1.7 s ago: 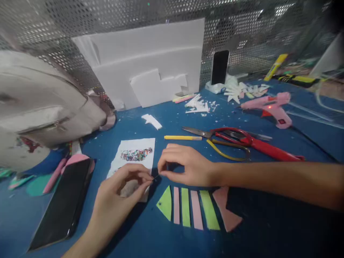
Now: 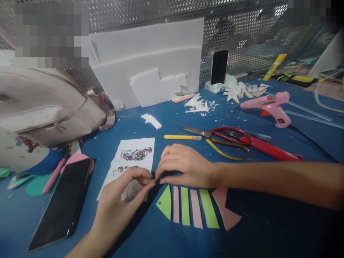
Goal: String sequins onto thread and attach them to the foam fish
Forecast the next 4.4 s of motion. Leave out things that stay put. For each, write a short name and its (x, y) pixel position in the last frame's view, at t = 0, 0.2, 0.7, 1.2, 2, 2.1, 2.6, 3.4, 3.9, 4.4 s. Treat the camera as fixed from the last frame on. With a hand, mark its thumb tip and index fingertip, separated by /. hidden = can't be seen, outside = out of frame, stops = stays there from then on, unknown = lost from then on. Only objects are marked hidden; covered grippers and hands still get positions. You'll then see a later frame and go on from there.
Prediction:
left hand: (147, 184)/(147, 180) (149, 185)/(147, 178) (148, 187)/(143, 174) (150, 189)/(145, 175) (149, 190)/(146, 174) (149, 190)/(147, 175) (149, 191)/(146, 175) (148, 191)/(144, 175) stops
right hand: (161, 183)/(159, 180) (161, 179)/(161, 179) stops

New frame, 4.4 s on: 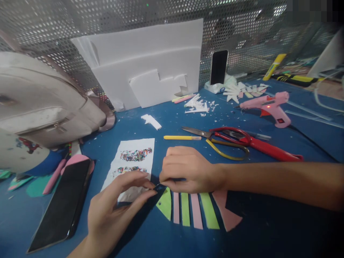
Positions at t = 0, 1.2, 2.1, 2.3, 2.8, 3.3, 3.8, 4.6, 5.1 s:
thin needle with thread and sequins: (158, 186) (158, 180) (157, 186) (154, 182) (124, 155) stops
left hand: (148, 191)/(143, 177) (153, 194)/(154, 180) (153, 188)/(155, 192) (145, 184)/(150, 184) (119, 158)/(123, 155) (121, 159)/(123, 157) (119, 159)/(122, 159) stops

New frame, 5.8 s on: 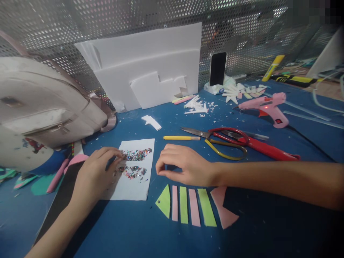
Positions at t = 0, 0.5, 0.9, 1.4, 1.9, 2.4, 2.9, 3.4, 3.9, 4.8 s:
thin needle with thread and sequins: (125, 156) (126, 156) (125, 156) (126, 157) (126, 157) (125, 157) (125, 157) (125, 157) (125, 158) (133, 164)
left hand: (119, 159)/(122, 159) (119, 158)/(122, 158) (119, 159)/(122, 159) (121, 159)/(122, 160) (122, 159)/(122, 160) (121, 159)/(123, 160) (119, 160)/(121, 160) (121, 160)/(122, 160) (121, 160)/(123, 160) (128, 164)/(129, 167)

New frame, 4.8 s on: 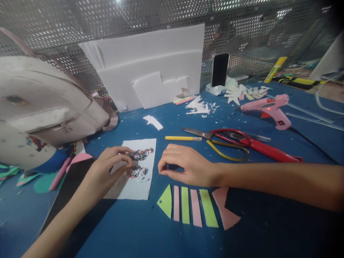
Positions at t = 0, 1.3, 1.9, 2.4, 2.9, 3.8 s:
thin needle with thread and sequins: (134, 163) (140, 178) (141, 177) (140, 174) (139, 174) (145, 175)
left hand: (130, 163)/(131, 167) (136, 178)/(137, 183) (135, 176)/(136, 182) (135, 172)/(137, 178) (134, 175)/(135, 179) (139, 174)/(142, 175)
right hand: (163, 173)/(165, 175) (164, 173)/(164, 176) (164, 173)/(164, 176) (166, 149)/(166, 153) (168, 141)/(169, 146) (166, 151)/(166, 155)

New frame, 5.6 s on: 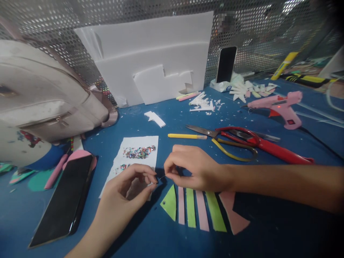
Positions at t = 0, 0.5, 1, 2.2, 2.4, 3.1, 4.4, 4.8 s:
thin needle with thread and sequins: (161, 179) (161, 179) (160, 178) (162, 186) (162, 187) (144, 172) (144, 177) (146, 181)
left hand: (152, 183)/(152, 180) (152, 184)/(152, 181) (151, 182)/(151, 180) (158, 186)/(156, 181) (158, 185)/(155, 181) (137, 172)/(132, 169) (138, 176)/(140, 180) (143, 177)/(145, 183)
right hand: (170, 174)/(171, 177) (169, 175)/(171, 178) (170, 174)/(171, 178) (165, 187)/(165, 186) (166, 187)/(165, 185) (173, 164)/(172, 162) (169, 160)/(168, 163) (168, 160)/(168, 164)

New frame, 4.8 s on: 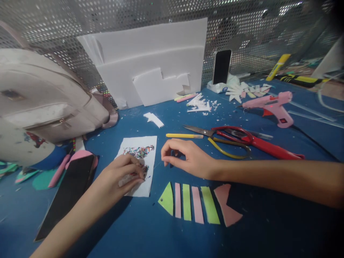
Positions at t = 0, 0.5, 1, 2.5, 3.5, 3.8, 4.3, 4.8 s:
thin needle with thread and sequins: (145, 178) (144, 169) (154, 172) (155, 172) (160, 186) (157, 180) (151, 174) (158, 179)
left hand: (142, 174)/(143, 180) (138, 171)/(138, 173) (147, 176)/(142, 173) (147, 174)/(142, 172) (159, 184)/(152, 188) (151, 180)/(147, 183) (145, 176)/(143, 175) (151, 178)/(150, 180)
right hand: (165, 157)/(165, 161) (166, 159)/(166, 162) (165, 163)/(167, 165) (166, 163)/(167, 165) (162, 185)/(161, 184) (165, 172)/(165, 176) (163, 168)/(159, 165) (161, 182)/(160, 178)

